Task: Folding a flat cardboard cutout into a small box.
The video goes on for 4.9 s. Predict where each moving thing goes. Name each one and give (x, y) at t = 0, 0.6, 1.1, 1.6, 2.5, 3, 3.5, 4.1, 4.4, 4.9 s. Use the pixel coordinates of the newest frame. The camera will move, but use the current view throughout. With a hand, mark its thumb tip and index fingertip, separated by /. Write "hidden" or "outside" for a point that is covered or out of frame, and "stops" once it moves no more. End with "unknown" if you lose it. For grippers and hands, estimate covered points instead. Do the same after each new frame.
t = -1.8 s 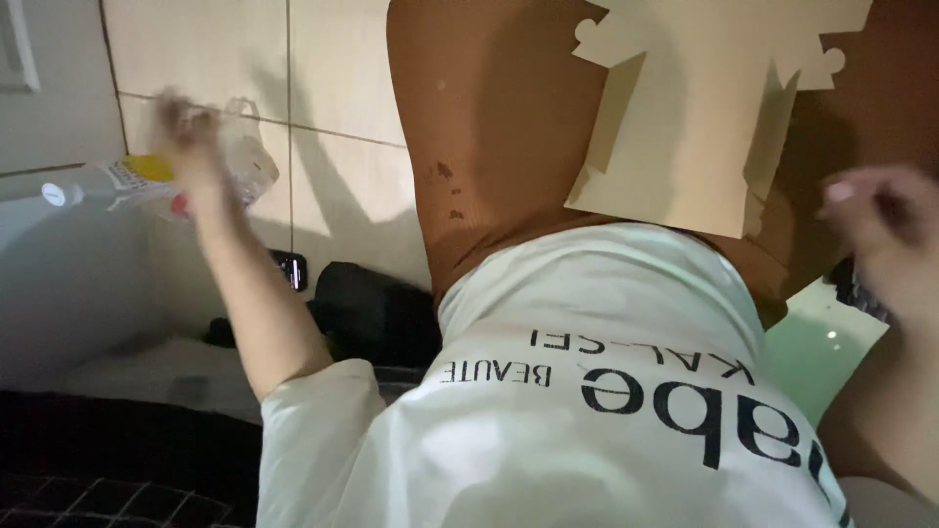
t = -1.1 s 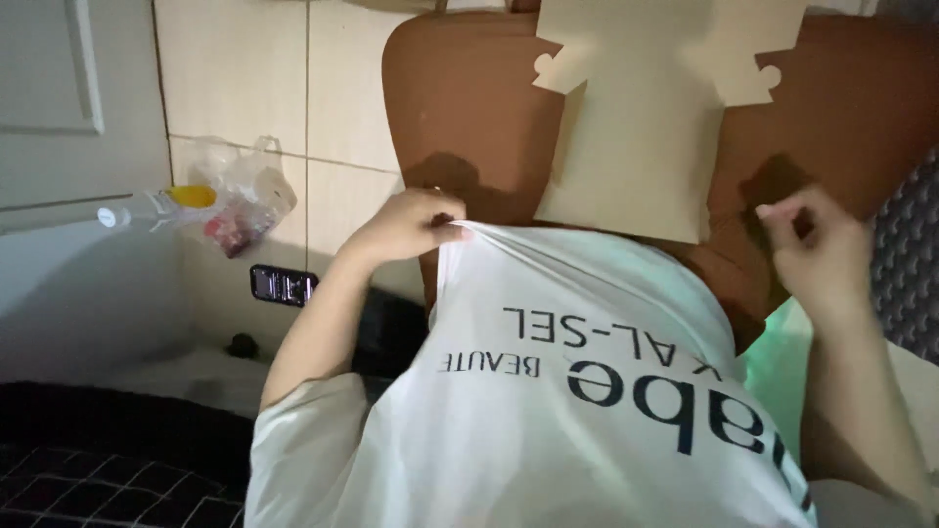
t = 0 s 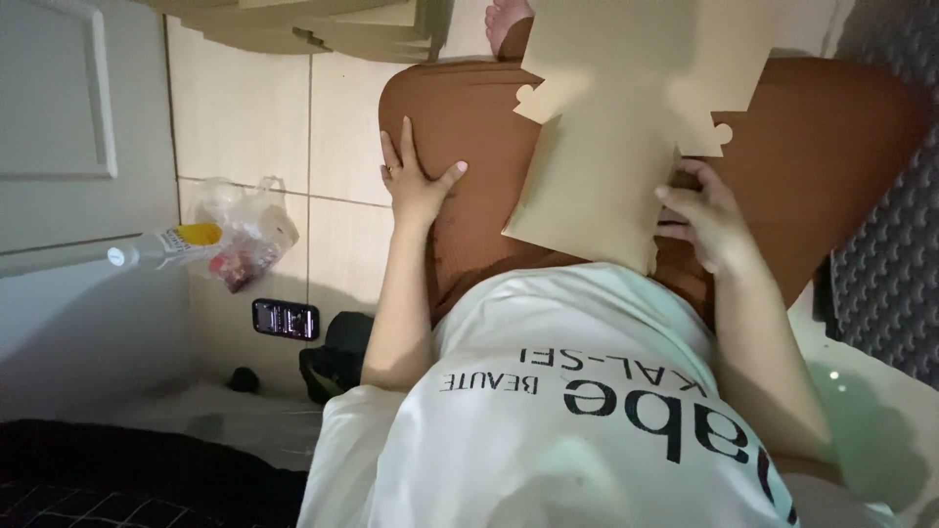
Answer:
brown cardboard box cutout: (628, 103) (644, 84) (685, 69) (644, 94) (660, 98) (622, 100) (611, 107) (649, 128) (657, 139) (655, 131)
left hand: (464, 166)/(407, 123) (451, 174)/(405, 126) (409, 124)/(367, 83) (500, 146)/(507, 78) (526, 142)/(539, 112) (523, 148)/(516, 133) (545, 174)/(537, 155) (522, 186)/(516, 178) (528, 190)/(519, 182) (530, 183)/(523, 170)
right hand: (662, 184)/(675, 162) (693, 204)/(716, 144) (759, 209)/(829, 107) (738, 240)/(798, 140) (702, 219)/(752, 151) (688, 217)/(728, 152) unknown

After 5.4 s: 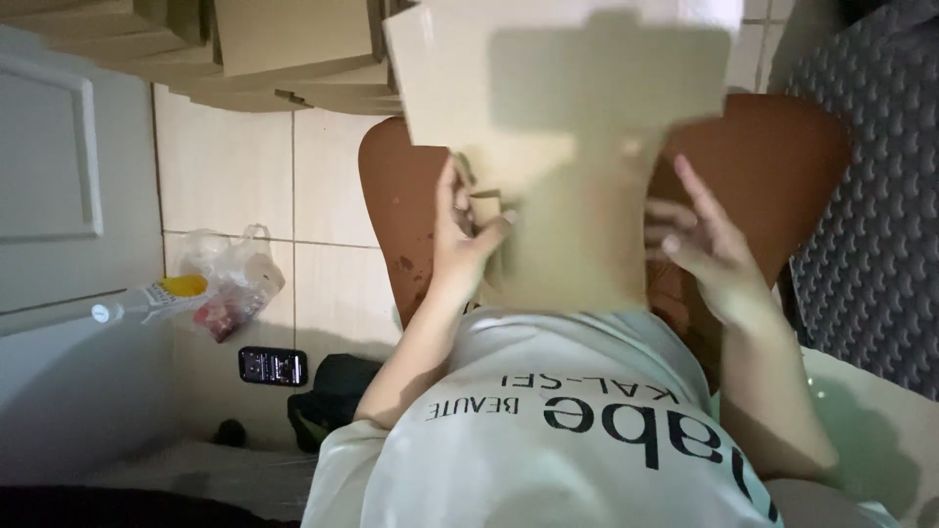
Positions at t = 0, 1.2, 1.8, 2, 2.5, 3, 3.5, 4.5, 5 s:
brown cardboard box cutout: (569, 154) (538, 164) (545, 159) (530, 143) (536, 146) (533, 147) (530, 153) (528, 169) (537, 181)
left hand: (506, 220)/(450, 160) (530, 309)/(549, 262) (513, 299)/(516, 248) (504, 292)/(515, 238) (497, 275)/(504, 254) (490, 235)/(480, 227) (541, 246)/(541, 229) (510, 259)/(511, 251) (485, 238)/(488, 231)
right hand: (656, 243)/(677, 162) (632, 254)/(638, 223) (537, 295)/(514, 251) (557, 278)/(538, 228) (582, 272)/(573, 237) (590, 224)/(594, 208) (587, 208)/(584, 196) (598, 237)/(590, 232) (576, 231)/(569, 216)

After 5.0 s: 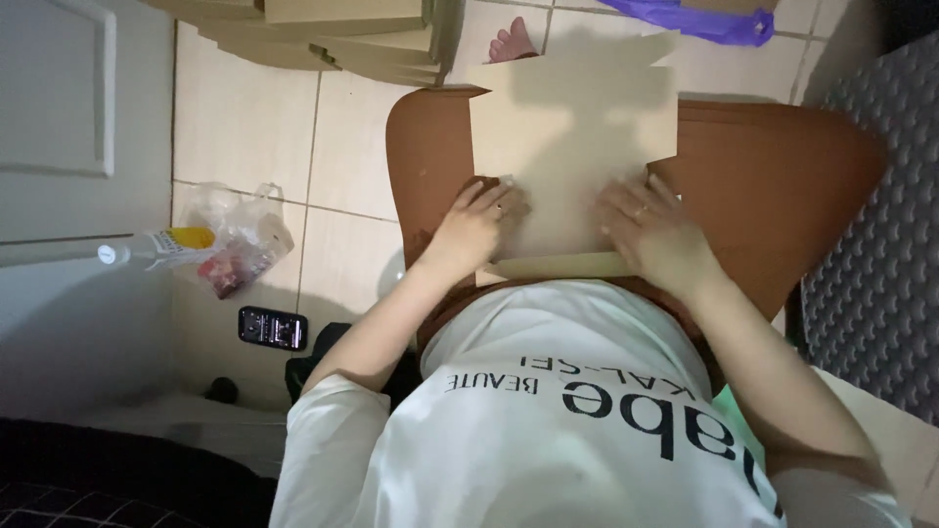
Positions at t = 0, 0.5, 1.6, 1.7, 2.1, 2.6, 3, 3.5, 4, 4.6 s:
brown cardboard box cutout: (575, 169) (583, 179) (586, 162) (586, 161) (577, 152) (575, 149) (574, 150) (589, 158) (601, 169) (612, 204)
left hand: (514, 221)/(517, 215) (474, 244)/(505, 222) (511, 178)/(489, 135) (512, 177)/(489, 133) (583, 227)/(596, 198) (579, 208)/(590, 200) (551, 209)/(561, 204) (514, 193)/(494, 172) (488, 215)/(487, 203) (497, 241)/(523, 239)
right hand: (608, 225)/(603, 209) (671, 262)/(628, 218) (648, 199)/(665, 187) (644, 198)/(664, 181) (646, 181)/(664, 165) (616, 209)/(609, 203) (621, 205)/(624, 212) (616, 219)/(626, 219) (707, 222)/(729, 184) (702, 223)/(731, 189)

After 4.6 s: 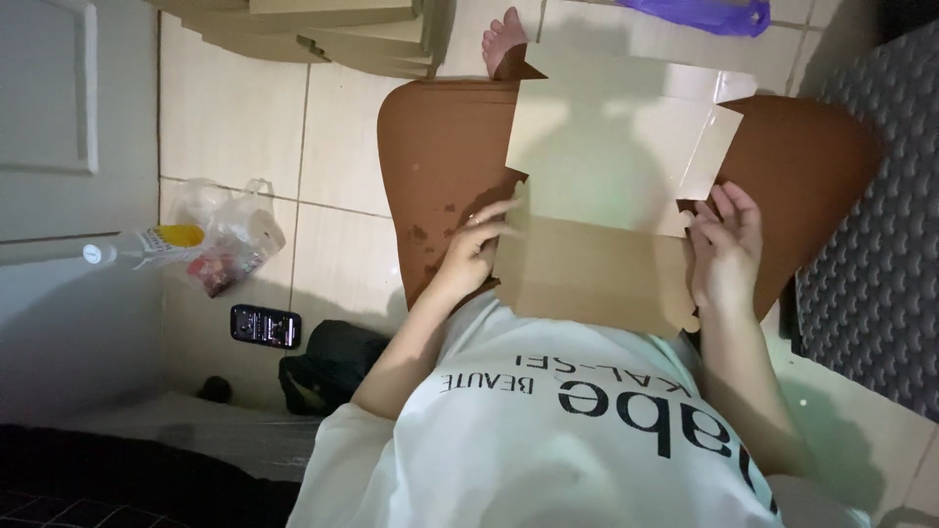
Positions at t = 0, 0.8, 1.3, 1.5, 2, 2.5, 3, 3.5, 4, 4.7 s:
brown cardboard box cutout: (609, 202) (611, 215) (614, 192) (610, 200) (604, 200) (601, 239) (613, 241) (594, 250) (623, 253) (627, 264)
left hand: (494, 241)/(520, 238) (494, 180)/(501, 162) (529, 179)/(524, 138) (527, 193)/(529, 143) (524, 175)/(525, 136) (526, 177)/(533, 173) (476, 163)/(523, 118) (590, 203)/(588, 179) (629, 221)/(621, 212) (602, 228)/(587, 216)
right hand: (698, 221)/(727, 186) (715, 213)/(718, 181) (717, 186)/(719, 165) (685, 203)/(693, 181) (672, 206)/(674, 213) (688, 201)/(680, 184) (709, 201)/(689, 195) (702, 237)/(674, 206) (651, 172)/(687, 213) (667, 196)/(718, 245)

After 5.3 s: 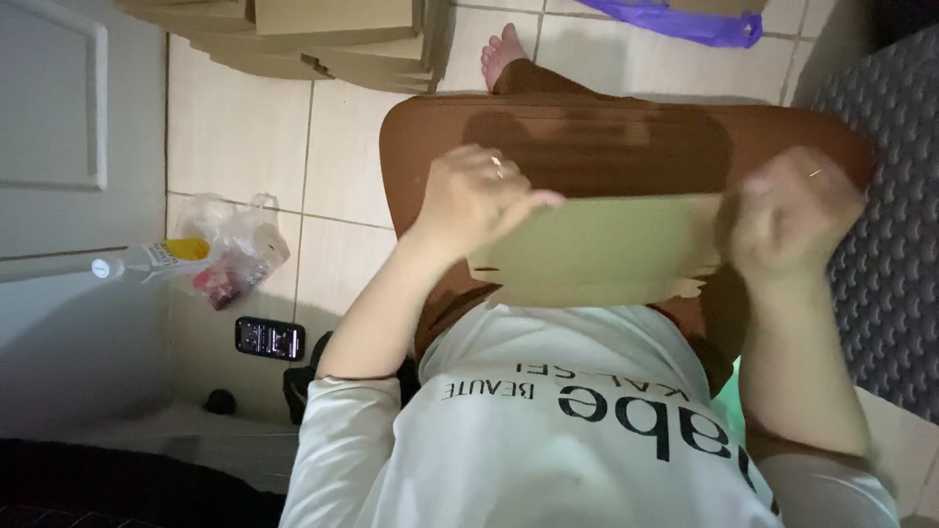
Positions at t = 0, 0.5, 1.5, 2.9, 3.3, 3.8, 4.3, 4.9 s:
brown cardboard box cutout: (605, 249) (585, 229) (591, 231) (617, 171) (630, 181) (604, 160) (610, 164) (625, 173)
left hand: (561, 192)/(511, 206) (515, 148)/(471, 180) (517, 149)/(474, 179) (514, 100)/(517, 102) (515, 121)/(527, 112) (499, 108)/(512, 110) (499, 112)/(515, 115) (522, 142)/(534, 139)
right hand: (752, 166)/(755, 203) (718, 197)/(711, 166) (730, 193)/(709, 170) (726, 181)/(733, 170) (751, 154)/(775, 204) (703, 150)/(726, 103) (736, 148)/(730, 107) (760, 104)/(746, 112)

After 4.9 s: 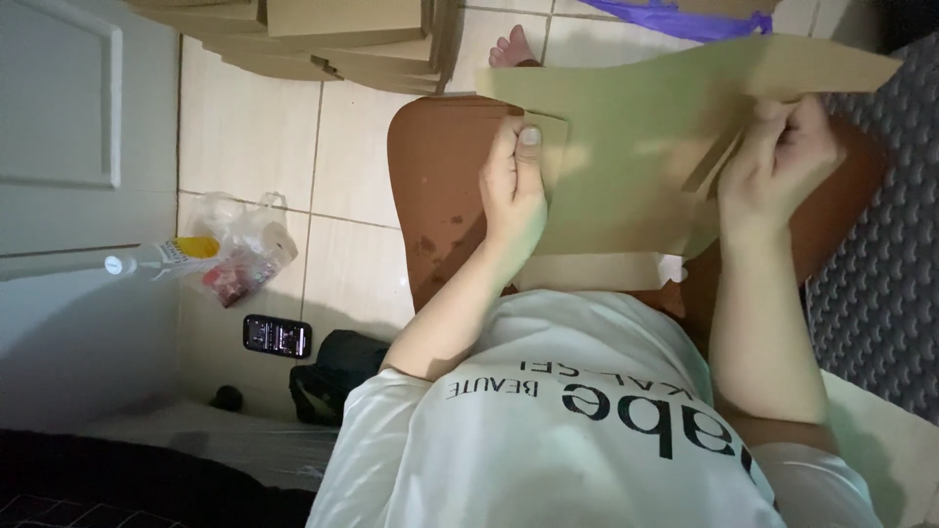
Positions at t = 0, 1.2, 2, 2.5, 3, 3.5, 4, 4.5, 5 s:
brown cardboard box cutout: (634, 169) (632, 165) (626, 165) (617, 157) (613, 161) (605, 159) (613, 163) (615, 166) (615, 175)
left hand: (531, 137)/(543, 134) (524, 114)/(525, 108) (511, 113)/(513, 98) (533, 153)/(533, 127) (542, 152)/(549, 132) (531, 150)/(539, 132) (539, 155)/(548, 140) (539, 159)/(549, 139) (481, 122)/(495, 63)
right hand: (770, 100)/(756, 109) (801, 103)/(783, 118) (792, 96)/(780, 92) (686, 168)/(697, 147) (692, 163)/(709, 163) (689, 162)/(706, 109) (829, 63)/(797, 69) (760, 66)/(780, 44) (743, 69)/(769, 76)

